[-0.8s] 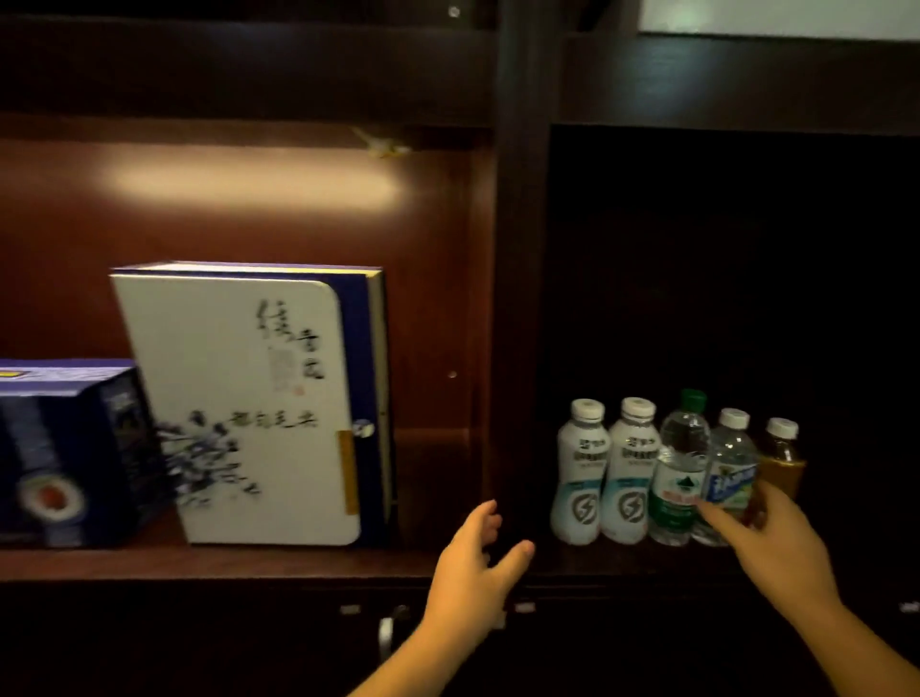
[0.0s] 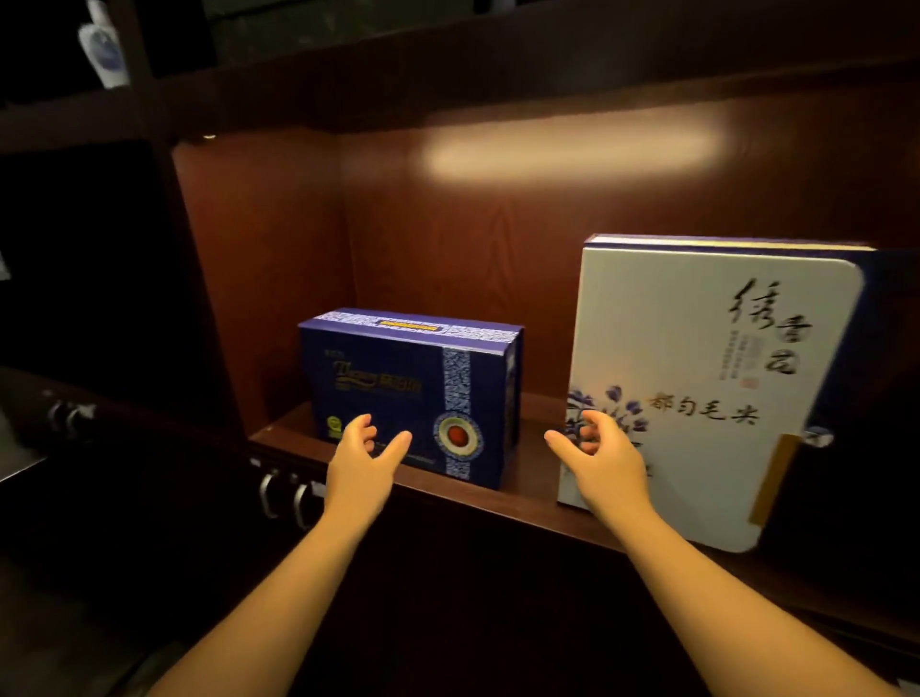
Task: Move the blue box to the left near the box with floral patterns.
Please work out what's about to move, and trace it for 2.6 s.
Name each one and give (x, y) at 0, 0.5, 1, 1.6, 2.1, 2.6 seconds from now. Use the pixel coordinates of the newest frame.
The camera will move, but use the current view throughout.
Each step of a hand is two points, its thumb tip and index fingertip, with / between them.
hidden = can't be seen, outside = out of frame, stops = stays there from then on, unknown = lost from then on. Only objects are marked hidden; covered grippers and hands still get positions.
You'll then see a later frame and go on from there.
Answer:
dark blue tea gift box: (413, 395) (413, 395) (413, 399) (450, 405) stops
left hand: (405, 435)/(369, 417) (320, 409)/(283, 396) (339, 405)/(335, 381) (372, 409)/(367, 387) (379, 411)/(373, 388) (377, 401)/(356, 382)
right hand: (551, 430)/(580, 411) (475, 367)/(514, 339) (474, 368)/(494, 343) (538, 370)/(538, 357) (548, 384)/(546, 358) (567, 391)/(565, 362)

